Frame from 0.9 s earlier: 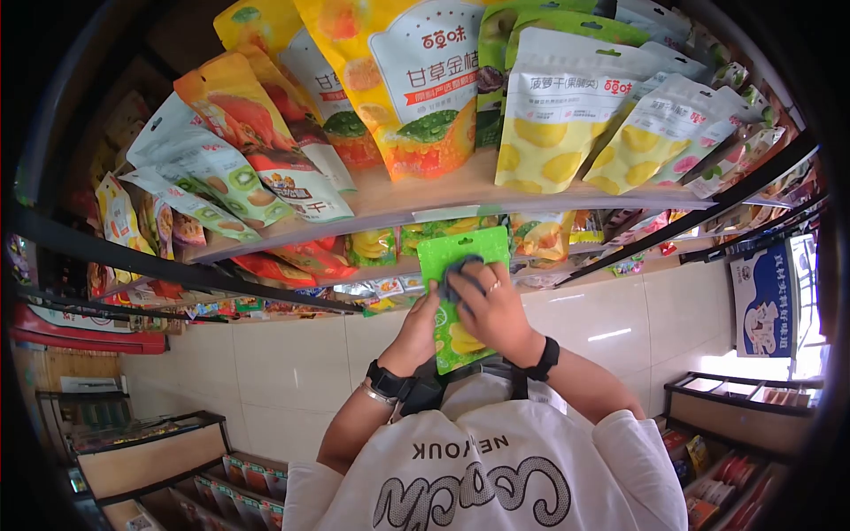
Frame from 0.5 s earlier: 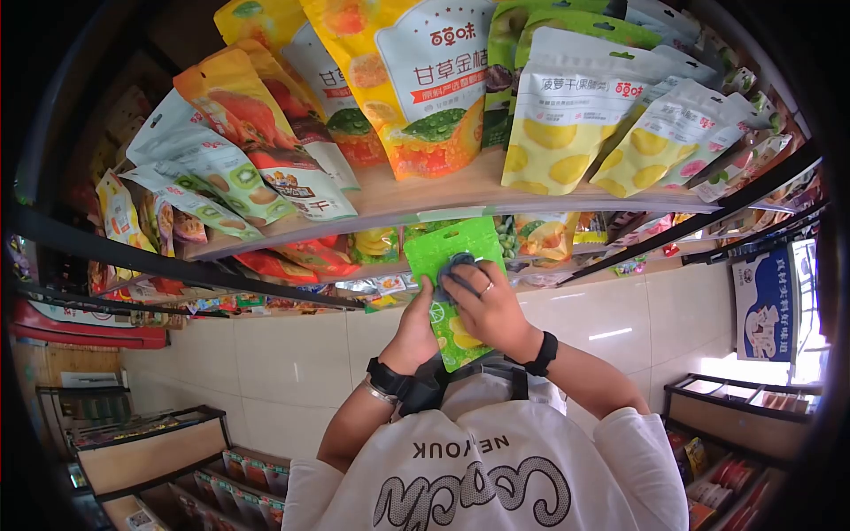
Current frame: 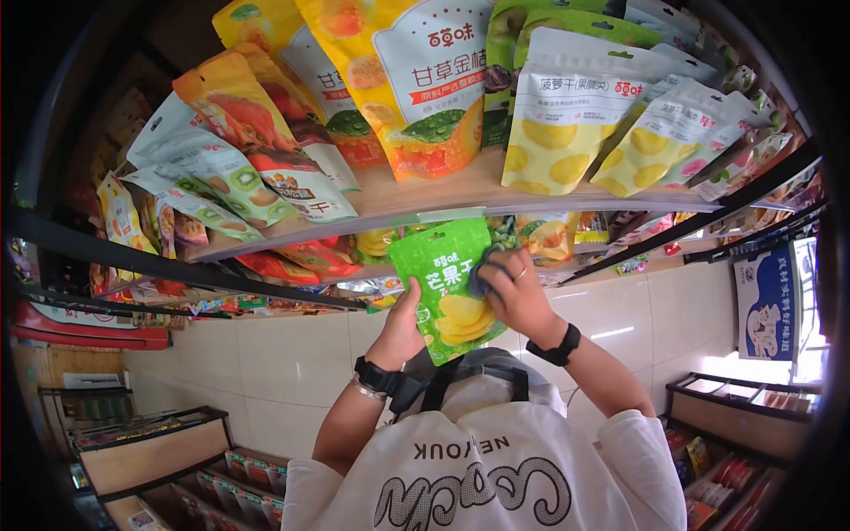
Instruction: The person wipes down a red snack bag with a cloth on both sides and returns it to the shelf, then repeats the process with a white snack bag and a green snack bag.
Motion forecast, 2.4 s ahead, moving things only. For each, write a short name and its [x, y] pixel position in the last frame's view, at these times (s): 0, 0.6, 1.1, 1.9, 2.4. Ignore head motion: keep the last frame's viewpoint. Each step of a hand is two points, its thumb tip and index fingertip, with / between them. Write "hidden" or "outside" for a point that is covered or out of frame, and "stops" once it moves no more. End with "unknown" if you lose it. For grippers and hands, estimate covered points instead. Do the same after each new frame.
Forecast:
green dried mango snack bag: [448, 288] [453, 300] [446, 286] [476, 298] [469, 307]
dark blue-gray cloth: [483, 272] [508, 323] [459, 327] [461, 289] [487, 253]
left hand: [412, 276]/[448, 269] [420, 276]/[433, 269] [440, 312]/[469, 289] [481, 312]/[484, 286] [461, 296]/[475, 285]
right hand: [495, 289]/[484, 270] [480, 320]/[475, 297] [457, 350]/[449, 323] [474, 309]/[459, 293] [490, 278]/[477, 254]

